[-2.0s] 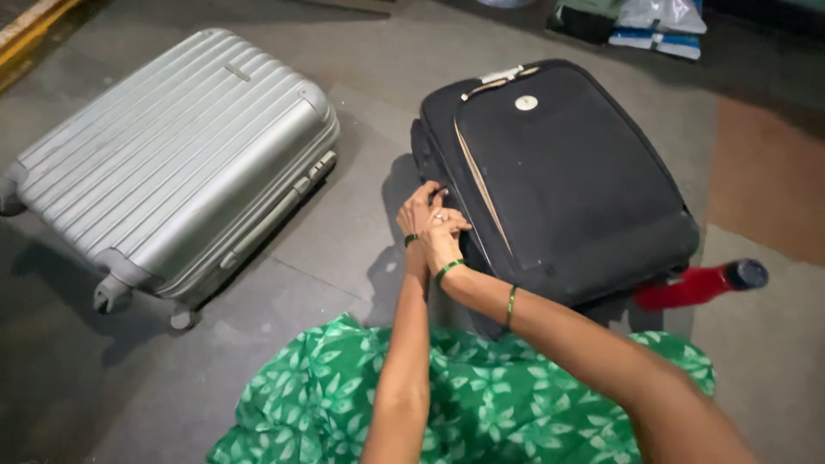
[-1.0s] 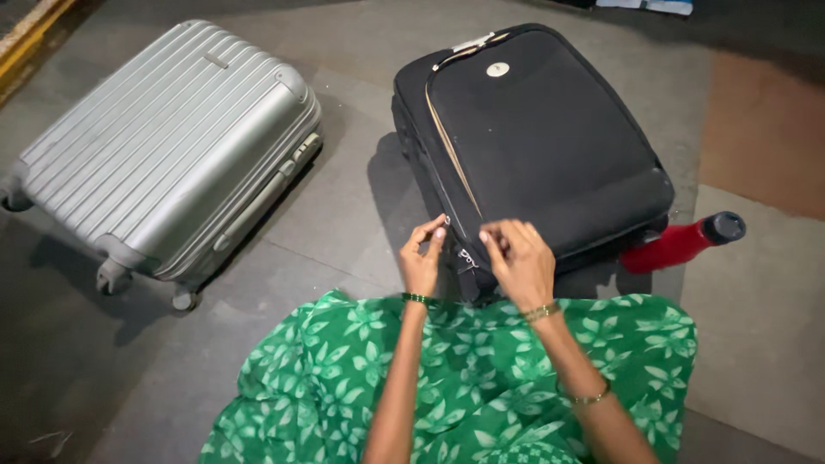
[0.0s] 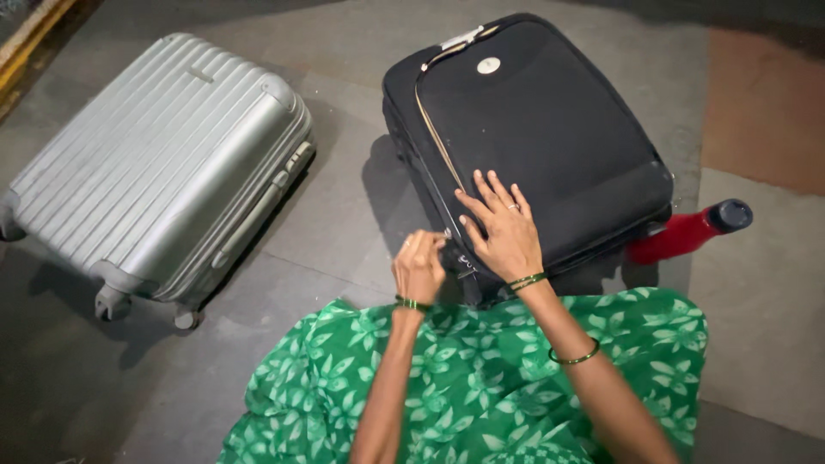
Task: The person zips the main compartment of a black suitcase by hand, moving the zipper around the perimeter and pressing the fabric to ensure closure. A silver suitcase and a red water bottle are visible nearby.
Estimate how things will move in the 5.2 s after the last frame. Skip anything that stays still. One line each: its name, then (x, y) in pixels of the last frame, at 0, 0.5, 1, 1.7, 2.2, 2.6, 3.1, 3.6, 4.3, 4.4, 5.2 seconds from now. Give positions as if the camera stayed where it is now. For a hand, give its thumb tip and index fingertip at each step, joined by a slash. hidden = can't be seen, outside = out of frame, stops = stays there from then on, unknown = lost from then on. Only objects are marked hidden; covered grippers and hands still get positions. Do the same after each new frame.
black fabric suitcase: (527, 152) (529, 151) (531, 152) (532, 155) (538, 151) (540, 153) (544, 146) (534, 140) (536, 152) (530, 159) (529, 162)
left hand: (438, 247)/(443, 241) (456, 268)/(454, 261) (453, 276)/(454, 261) (452, 218)/(443, 230) (469, 231)/(446, 219) (486, 279)/(484, 265) (495, 273)/(491, 261) (488, 282)/(496, 267) (464, 282)/(459, 269) (457, 273)/(445, 254) (453, 288)/(459, 275)
right hand: (463, 219)/(459, 191) (499, 223)/(496, 212) (463, 268)/(450, 268) (454, 260)/(447, 253) (463, 275)/(456, 272) (516, 291)/(524, 279) (518, 275)/(523, 272) (513, 276)/(518, 268) (514, 290)/(518, 284) (512, 295)/(515, 288) (474, 233)/(476, 199)

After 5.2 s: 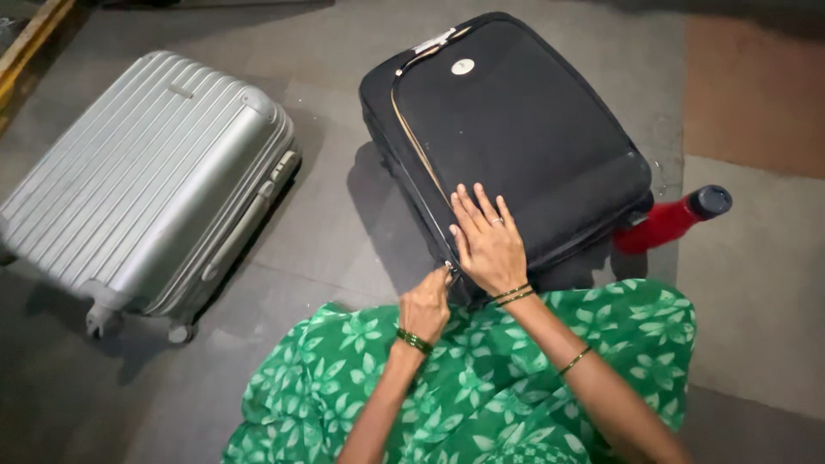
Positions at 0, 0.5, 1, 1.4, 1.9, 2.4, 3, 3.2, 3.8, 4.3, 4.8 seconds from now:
left hand: (441, 282)/(446, 268) (440, 264)/(443, 263) (463, 277)/(456, 277) (452, 272)/(449, 269) (458, 281)/(449, 283) (459, 275)/(452, 274) (505, 270)/(540, 223) (510, 272)/(551, 220) (507, 277)/(558, 220) (516, 279)/(553, 209) (509, 212)/(525, 187)
right hand: (455, 226)/(454, 192) (467, 251)/(469, 222) (501, 262)/(488, 239) (479, 276)/(478, 229) (449, 236)/(442, 199) (502, 259)/(489, 268) (457, 281)/(471, 289) (451, 278)/(464, 280) (459, 277)/(472, 262) (453, 278)/(460, 282) (463, 276)/(475, 287)

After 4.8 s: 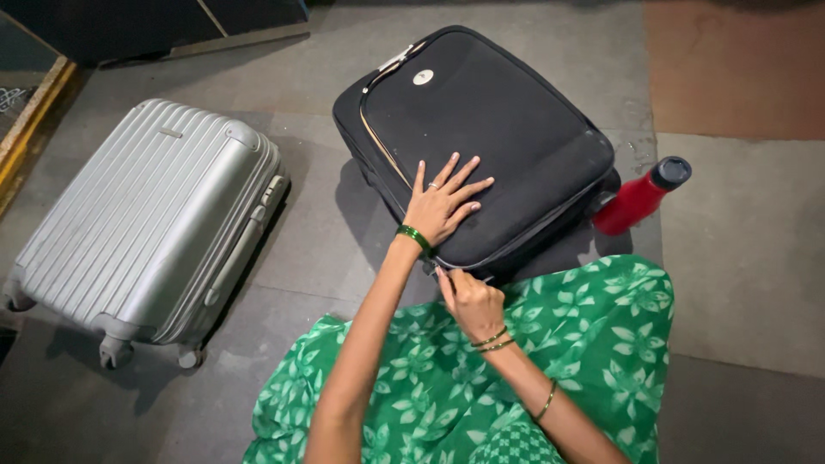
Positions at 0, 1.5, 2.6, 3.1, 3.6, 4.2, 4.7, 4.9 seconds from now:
black fabric suitcase: (473, 150) (484, 152) (475, 144) (477, 152) (471, 142) (447, 138) stops
left hand: (478, 207)/(490, 181) (436, 194)/(387, 194) (402, 201)/(395, 192) (403, 205)/(383, 194) (458, 234)/(410, 227) (389, 202)/(367, 182) (404, 198)/(389, 171) (404, 199)/(390, 173)
right hand: (440, 273)/(453, 283) (442, 277)/(451, 284) (420, 265)/(428, 272) (515, 273)/(530, 285) (501, 262)/(507, 254) (421, 248)/(430, 254) (435, 251)/(449, 262) (462, 242)/(472, 250)

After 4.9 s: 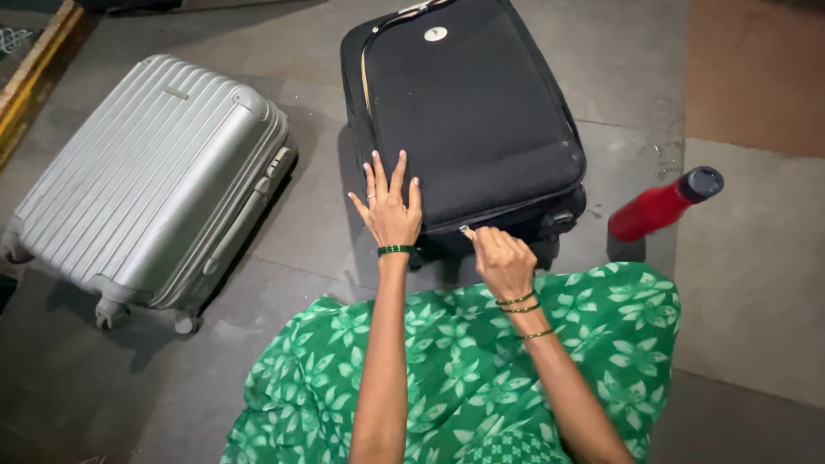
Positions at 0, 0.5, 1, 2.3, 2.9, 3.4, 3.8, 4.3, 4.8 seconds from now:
black fabric suitcase: (462, 122) (454, 113) (439, 114) (419, 129) (415, 130) (413, 126) stops
left hand: (415, 182)/(403, 154) (403, 190)/(396, 170) (367, 181)/(368, 158) (322, 180)/(329, 163) (324, 186)/(327, 169) (350, 182)/(338, 166) (378, 185)/(379, 171) (374, 189)/(376, 171) (424, 189)/(425, 169)
right hand: (471, 234)/(480, 243) (566, 161)/(577, 156) (549, 158)/(549, 157) (383, 227)/(397, 230) (395, 234)/(407, 242) (411, 232)/(424, 242) (407, 234)/(422, 245) (431, 236)/(448, 250) (437, 234)/(450, 245)

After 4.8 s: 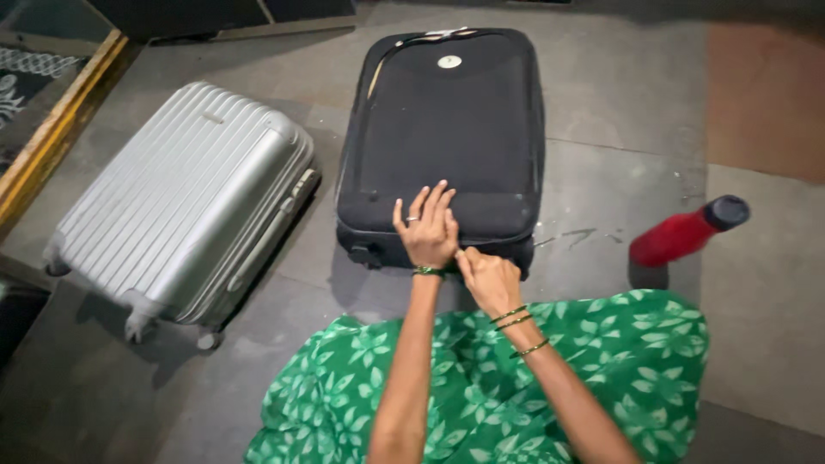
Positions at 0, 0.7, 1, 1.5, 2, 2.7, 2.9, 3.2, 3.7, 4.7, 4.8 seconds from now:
black fabric suitcase: (442, 148) (445, 141) (444, 147) (438, 151) (431, 172) (437, 165) (437, 169) (436, 172) (436, 166) (448, 163) (449, 166)
left hand: (446, 210)/(447, 191) (441, 212)/(446, 191) (459, 215)/(458, 191) (532, 231)/(515, 193) (482, 279)/(472, 253) (430, 230)/(435, 228) (431, 231)/(436, 230) (434, 231)/(438, 230) (478, 284)/(456, 231) (497, 271)/(493, 265) (499, 274)/(495, 265)
right hand: (458, 254)/(471, 265) (498, 260)/(517, 272) (496, 255)/(511, 267) (501, 274)/(509, 281) (433, 308)/(442, 313) (443, 295)/(461, 308) (452, 297)/(470, 310) (459, 298)/(478, 312) (459, 298)/(470, 308) (510, 248)/(511, 258) (504, 243)/(509, 259)

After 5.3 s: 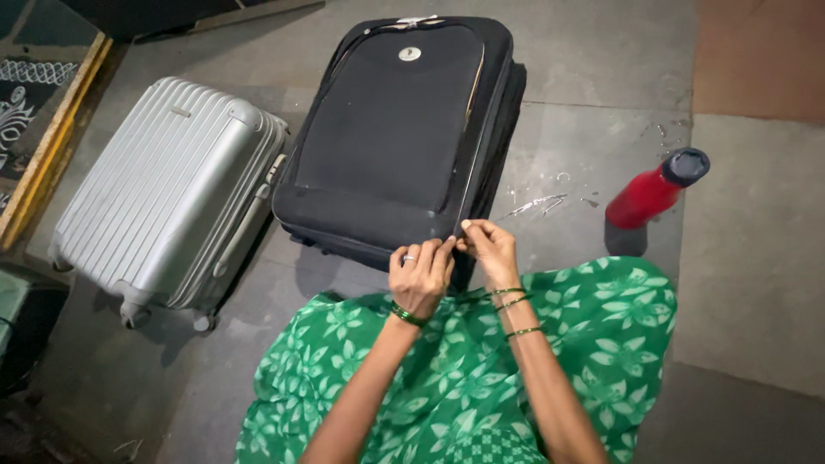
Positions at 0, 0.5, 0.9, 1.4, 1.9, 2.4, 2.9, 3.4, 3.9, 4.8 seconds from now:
black fabric suitcase: (401, 146) (401, 140) (396, 147) (391, 149) (385, 152) (378, 158) (380, 153) (385, 159) (389, 146) (398, 140)
left hand: (452, 253)/(449, 236) (435, 246)/(431, 241) (426, 257)/(425, 249) (408, 265)/(397, 261) (363, 264)/(347, 257) (383, 217)/(385, 196) (380, 217)/(387, 205) (377, 221)/(387, 210) (454, 240)/(415, 189) (446, 256)/(432, 192)
right hand: (468, 224)/(463, 228) (447, 237)/(448, 230) (440, 248)/(443, 242) (437, 255)/(441, 242) (393, 281)/(413, 273) (403, 272)/(412, 271) (405, 271)/(417, 281) (449, 272)/(453, 271) (447, 274)/(449, 268) (449, 262)/(451, 258)

